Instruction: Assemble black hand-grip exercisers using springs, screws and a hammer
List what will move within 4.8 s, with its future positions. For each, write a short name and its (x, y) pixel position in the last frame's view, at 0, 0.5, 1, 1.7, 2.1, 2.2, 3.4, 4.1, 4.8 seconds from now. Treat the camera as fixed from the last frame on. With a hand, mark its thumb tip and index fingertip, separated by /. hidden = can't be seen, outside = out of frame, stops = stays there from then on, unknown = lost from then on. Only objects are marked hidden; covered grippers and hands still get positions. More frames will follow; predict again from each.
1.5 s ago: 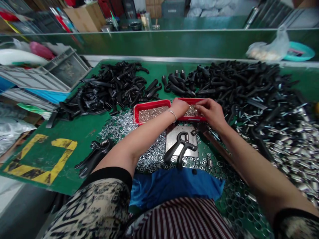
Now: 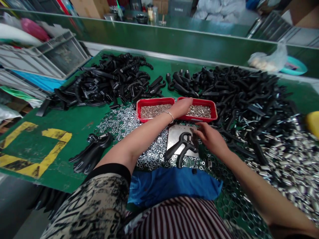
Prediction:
black hand-grip exerciser: (181, 145) (181, 145) (181, 145) (187, 146) (186, 146) (187, 145) (185, 137) (183, 143) (182, 143)
wooden-handled hammer: hidden (214, 142) (222, 139) (219, 151) (219, 154) (223, 154) (246, 164) (259, 160) (259, 160)
red-handled screwdriver: hidden hidden (207, 135) (207, 135) (207, 135) (207, 135) (207, 135) (214, 127) (198, 125)
left hand: (188, 107)/(191, 106) (189, 107)/(189, 109) (195, 107)/(195, 109) (189, 141)/(186, 143) (191, 150)/(188, 140) (190, 152)/(186, 135) (185, 142)/(182, 125) (180, 144)/(177, 135) (181, 142)/(176, 130)
right hand: (195, 132)/(195, 127) (221, 153)/(221, 153) (226, 154)/(222, 137) (225, 165)/(221, 148) (224, 168)/(221, 152) (225, 167)/(223, 153) (247, 161)/(243, 145) (210, 131)/(213, 129) (191, 125)/(193, 120)

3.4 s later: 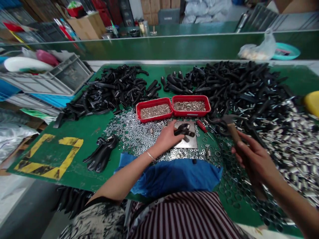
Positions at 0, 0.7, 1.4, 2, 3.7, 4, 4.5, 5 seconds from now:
wooden-handled hammer: (239, 146) (249, 141) stops
red-handled screwdriver: (202, 127) (207, 118) (191, 117) (191, 116) (202, 128) stops
left hand: (181, 134)/(177, 119) (178, 137)/(174, 130) (178, 135)/(172, 125) (179, 136)/(173, 128) (100, 145)/(99, 143) (108, 134)/(110, 133) (148, 111)/(149, 112) (151, 105)/(152, 105)
right hand: (238, 142)/(235, 130) (205, 122)/(208, 120) (185, 118)/(187, 114) (184, 119)/(187, 118) (205, 139)/(203, 137) (212, 138)/(210, 137) (180, 112)/(180, 114) (161, 104)/(163, 105)

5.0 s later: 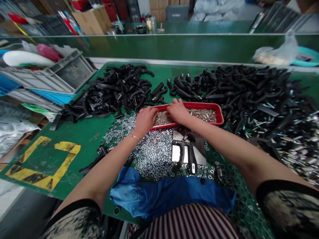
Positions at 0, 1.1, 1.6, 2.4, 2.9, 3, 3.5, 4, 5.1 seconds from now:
wooden-handled hammer: (272, 153) (272, 153) (272, 153) (272, 153) (264, 160) (261, 163) (217, 147) (286, 187) (279, 179)
red-handled screwdriver: (215, 145) (215, 145) (215, 145) (215, 145) (215, 145) (215, 145) (215, 145) (215, 145) (208, 133)
left hand: (157, 113)/(158, 112) (189, 133)/(189, 135) (187, 136)/(186, 136) (179, 142)/(183, 138) (186, 150)/(190, 144) (187, 151)/(190, 145) (186, 148)/(186, 141) (154, 117)/(154, 119) (186, 157)/(186, 158)
right hand: (168, 112)/(169, 112) (202, 148)/(203, 149) (188, 144)/(188, 145) (204, 148)/(200, 143) unknown

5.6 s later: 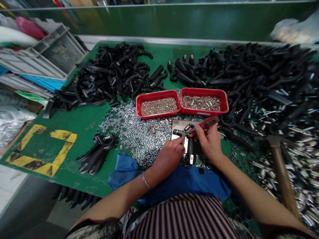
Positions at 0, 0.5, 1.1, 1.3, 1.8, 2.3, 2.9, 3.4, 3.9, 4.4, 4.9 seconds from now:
black hand-grip exerciser: (188, 141) (187, 138) (188, 141) (188, 141) (188, 140) (189, 142) (188, 140) (131, 143) (115, 146) (98, 149) (98, 149)
wooden-handled hammer: (281, 169) (281, 169) (281, 169) (281, 169) (283, 166) (249, 152) (218, 139) (235, 154) (250, 168) (256, 178) (256, 178)
red-handled screwdriver: (207, 123) (200, 116) (208, 129) (211, 132) stops
small silver spring: (154, 130) (154, 130) (154, 130) (154, 130) (154, 130) (154, 130) (154, 130) (154, 130) (154, 130) (160, 132) (168, 134)
left hand: (184, 152)/(184, 151) (183, 154)/(184, 150) (187, 132)/(185, 133) (189, 134)/(186, 134) (185, 139)/(189, 134) (186, 144)/(185, 138) (184, 150)/(179, 151) (123, 150)/(121, 147) (117, 139)/(119, 134) (137, 132)/(137, 134) (159, 137)/(158, 138)
right hand: (195, 127)/(199, 126) (203, 109)/(197, 116) (211, 131)/(214, 135) (217, 139)/(218, 141) (272, 161)/(272, 155) unknown

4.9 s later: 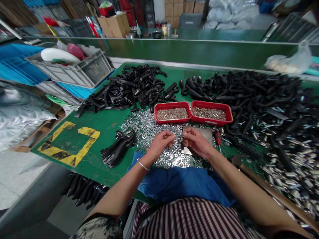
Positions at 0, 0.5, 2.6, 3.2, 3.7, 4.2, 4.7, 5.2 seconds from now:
curved black handle piece: hidden hidden hidden (193, 142) (211, 159) (201, 152) (216, 144) (212, 147)
small silver spring: (182, 136) (186, 142) (215, 149) (218, 150) (219, 147) (202, 136) (206, 125) (205, 133)
left hand: (177, 136)/(174, 138) (188, 141)/(185, 144) (135, 115)/(135, 117) (195, 147)/(195, 139) (223, 165)/(212, 156) (205, 141)/(203, 143) (218, 127)/(219, 132) (216, 134)/(216, 138)
right hand: (184, 134)/(185, 133) (192, 139)/(193, 145) (216, 152)/(215, 149) (218, 152)/(218, 149) (220, 153)/(218, 150) (233, 162)/(228, 158) (243, 158)/(242, 156) (245, 152)/(245, 155)

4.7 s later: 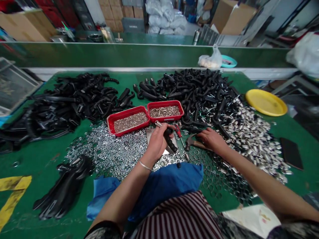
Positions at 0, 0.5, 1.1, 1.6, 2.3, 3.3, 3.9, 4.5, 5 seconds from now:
wooden-handled hammer: (212, 149) (212, 149) (212, 149) (212, 149) (212, 149) (212, 149) (212, 149) (212, 149) (205, 147)
curved black handle piece: (169, 139) (169, 143) (168, 140) (169, 139) (162, 140) (159, 141) (163, 138) (165, 148) (157, 141)
small silver spring: (159, 124) (161, 132) (160, 132) (164, 133) (152, 128) (153, 128) (154, 131) (163, 131) (169, 135)
left hand: (167, 124)/(170, 128) (167, 130)/(170, 133) (166, 131)/(169, 132) (170, 133)/(171, 134) (158, 126)/(161, 129) (160, 128)/(161, 131) (161, 131)/(162, 133) (167, 135)/(166, 136) (159, 113)/(160, 114)
right hand: (198, 141)/(198, 139) (198, 136)/(199, 138) (198, 132)/(198, 132) (175, 141)/(177, 139) (209, 117)/(207, 116) (169, 141)/(166, 138) (165, 139)/(168, 144) (167, 142)/(169, 151) (205, 151)/(205, 148)

